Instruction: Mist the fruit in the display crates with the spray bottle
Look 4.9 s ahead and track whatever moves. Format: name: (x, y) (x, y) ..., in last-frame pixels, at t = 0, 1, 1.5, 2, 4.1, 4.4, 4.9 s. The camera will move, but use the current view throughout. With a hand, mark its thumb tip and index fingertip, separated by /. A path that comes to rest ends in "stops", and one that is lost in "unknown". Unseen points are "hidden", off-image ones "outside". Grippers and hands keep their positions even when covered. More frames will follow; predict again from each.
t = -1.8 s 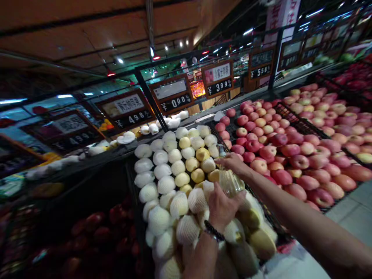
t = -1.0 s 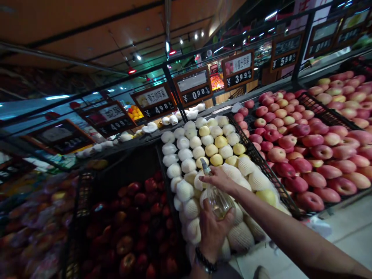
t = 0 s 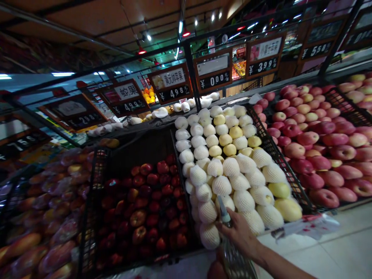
clear spray bottle: (232, 248) (259, 153) (270, 169) (235, 209) (269, 211) (268, 258) outside
left hand: (241, 234)/(236, 221) (274, 168)/(254, 161) unknown
right hand: (217, 224)/(221, 223) (249, 137)/(255, 142) (258, 151)/(262, 155) (222, 184)/(226, 187) (260, 180)/(259, 182) (252, 219)/(258, 227) (274, 240)/(280, 251)

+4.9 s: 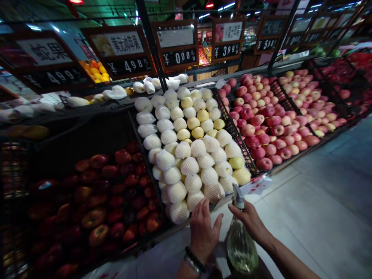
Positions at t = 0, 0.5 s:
clear spray bottle: (241, 236) (262, 207)
left hand: (219, 214)/(210, 200) (241, 182)/(230, 162)
right hand: (229, 204)/(234, 210) (246, 179)/(245, 182)

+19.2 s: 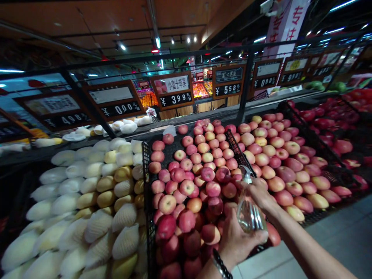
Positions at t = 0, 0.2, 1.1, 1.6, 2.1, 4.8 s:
clear spray bottle: (249, 208) (247, 215) (192, 259) outside outside (253, 262)
left hand: (268, 237)/(249, 210) (263, 244)/(247, 212) outside/(194, 250) outside outside outside/(248, 257)
right hand: (239, 179)/(241, 182) (235, 186)/(240, 191) (176, 225)/(184, 226) (153, 268)/(158, 267) outside (240, 218)/(241, 220)

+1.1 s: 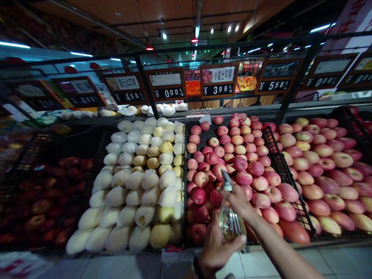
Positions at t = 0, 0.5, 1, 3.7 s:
clear spray bottle: (230, 215) (213, 240) (208, 269) (284, 236)
left hand: (243, 239)/(230, 212) (226, 267)/(214, 238) outside/(214, 266) (303, 272)/(277, 233)
right hand: (219, 188)/(223, 192) (198, 212)/(201, 213) (192, 235)/(195, 235) (274, 201)/(273, 204)

